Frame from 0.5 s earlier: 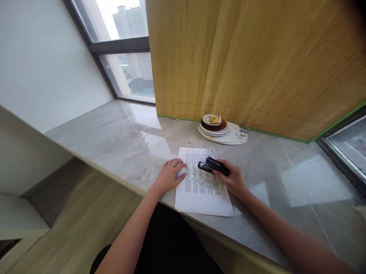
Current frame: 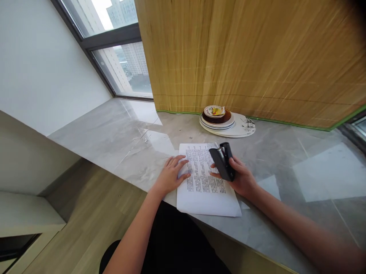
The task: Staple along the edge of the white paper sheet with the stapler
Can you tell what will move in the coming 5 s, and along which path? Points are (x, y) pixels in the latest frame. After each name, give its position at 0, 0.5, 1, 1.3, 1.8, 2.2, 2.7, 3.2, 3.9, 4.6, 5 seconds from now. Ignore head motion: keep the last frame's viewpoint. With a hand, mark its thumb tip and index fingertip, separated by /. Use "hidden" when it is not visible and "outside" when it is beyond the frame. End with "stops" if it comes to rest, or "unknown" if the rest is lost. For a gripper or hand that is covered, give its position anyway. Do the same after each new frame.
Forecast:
black stapler: (223, 161) (213, 175) (205, 172) (206, 174) (207, 170) (208, 173) (207, 174) (216, 176) (232, 199) (220, 210) (220, 216)
left hand: (190, 173)/(190, 162) (206, 190)/(204, 158) (198, 185)/(194, 160) (197, 185)/(194, 163) (200, 189)/(193, 155) (202, 194)/(194, 156) (195, 190)/(189, 165) (214, 193)/(206, 174) (229, 212)/(228, 204) (220, 218)/(213, 202) (221, 221)/(213, 210)
right hand: (226, 158)/(219, 154) (216, 174)/(204, 167) (214, 161)/(203, 173) (216, 164)/(207, 180) (223, 164)/(216, 174) (224, 169)/(220, 173) (228, 176)/(218, 180) (221, 186)/(213, 177) (231, 211)/(221, 200) (223, 213)/(225, 212) (224, 223)/(223, 216)

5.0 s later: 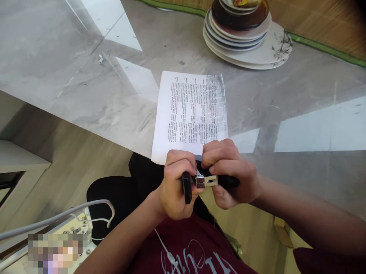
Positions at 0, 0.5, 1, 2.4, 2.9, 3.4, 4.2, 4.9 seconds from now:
black stapler: (208, 181) (210, 184) (209, 187) (203, 194) (208, 208) (221, 219) (222, 211) (220, 208)
left hand: (208, 185)/(199, 173) (210, 187)/(204, 176) (208, 188)/(202, 177) (211, 207)/(197, 182) (219, 223)/(205, 198) (241, 240)/(228, 204) (234, 229)/(228, 196) (237, 230)/(227, 196)
right hand: (212, 190)/(213, 182) (206, 190)/(215, 188) (204, 200)/(208, 189) (227, 221)/(202, 195) (249, 248)/(193, 168) (252, 269)/(212, 226) (223, 246)/(216, 222) (257, 270)/(215, 218)

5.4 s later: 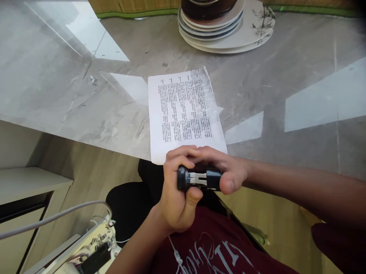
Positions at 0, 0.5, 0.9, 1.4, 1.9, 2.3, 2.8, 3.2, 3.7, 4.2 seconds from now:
black stapler: (199, 179) (182, 162) (198, 161) (202, 161) (199, 158) (204, 164) (194, 178) (187, 177) (193, 179) (189, 172)
left hand: (206, 197)/(198, 166) (165, 170)/(173, 161) (190, 171)/(179, 153) (191, 168)/(183, 154) (186, 171)/(183, 155) (203, 188)/(203, 178) (195, 192)/(179, 171) (181, 195)/(180, 172) (188, 186)/(182, 177) (193, 190)/(177, 166)
right hand: (232, 194)/(187, 185) (192, 178)/(180, 161) (195, 144)/(195, 156) (195, 142)/(191, 147) (206, 146)/(193, 146) (222, 160)/(197, 155) (203, 196)/(201, 175) (187, 188)/(190, 182) (193, 188)/(195, 183) (188, 188)/(195, 177)

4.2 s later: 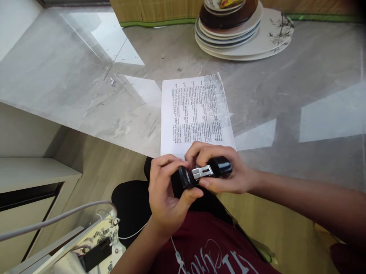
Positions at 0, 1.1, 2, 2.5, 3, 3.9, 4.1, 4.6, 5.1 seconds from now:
black stapler: (201, 173) (282, 138) (259, 132) (245, 136) (238, 135) (242, 137) (256, 138) stops
left hand: (204, 191)/(189, 166) (203, 174)/(201, 145) (229, 178)/(233, 153) (241, 180)/(241, 149) (248, 190)/(243, 152) (247, 188)/(245, 153) (247, 187)/(246, 151) (245, 181)/(244, 148) (244, 180)/(245, 149)
right hand: (200, 189)/(207, 178) (262, 149)/(251, 137) (242, 142)/(243, 137) (234, 112)/(240, 130) (235, 116)/(240, 130) (242, 110)/(242, 125) (313, 86)/(300, 102) (288, 105)/(281, 123) (288, 105)/(282, 123)

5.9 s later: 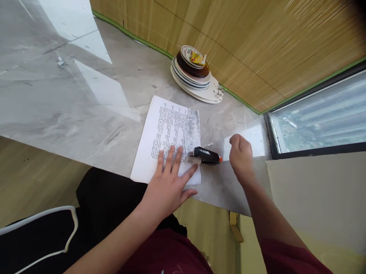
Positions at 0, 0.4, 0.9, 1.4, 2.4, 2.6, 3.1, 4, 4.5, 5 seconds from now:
black stapler: (206, 156) (206, 156) (201, 155) (225, 156) (205, 178) (205, 179) (205, 177) (206, 175) (184, 168) (181, 170)
right hand: (230, 137)/(228, 145) (232, 132)/(230, 145) (192, 155)/(195, 150) (218, 160)/(225, 151) (206, 183)/(211, 177) (206, 185)/(211, 177) (206, 184)/(212, 178) (215, 170)/(214, 168) (200, 169)/(194, 159) (201, 178)/(197, 161)

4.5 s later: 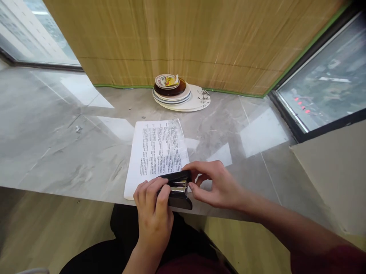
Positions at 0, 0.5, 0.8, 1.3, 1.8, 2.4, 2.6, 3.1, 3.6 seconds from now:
black stapler: (176, 188) (173, 191) (174, 194) (172, 193) (168, 193) stops
left hand: (161, 195)/(173, 188) (167, 195)/(177, 199) (170, 199)/(179, 207) (176, 197)/(183, 206) (177, 201)/(183, 207) (176, 200)/(181, 209) (176, 201)/(180, 209) (179, 201)/(180, 209) (182, 199)/(179, 209)
right hand: (191, 186)/(182, 177) (193, 195)/(184, 179) (194, 199)/(183, 182) (192, 200)/(183, 186) (188, 201)/(179, 191) (187, 199)/(179, 193) (187, 199)/(180, 192) (189, 196)/(180, 191) (190, 195)/(183, 192)

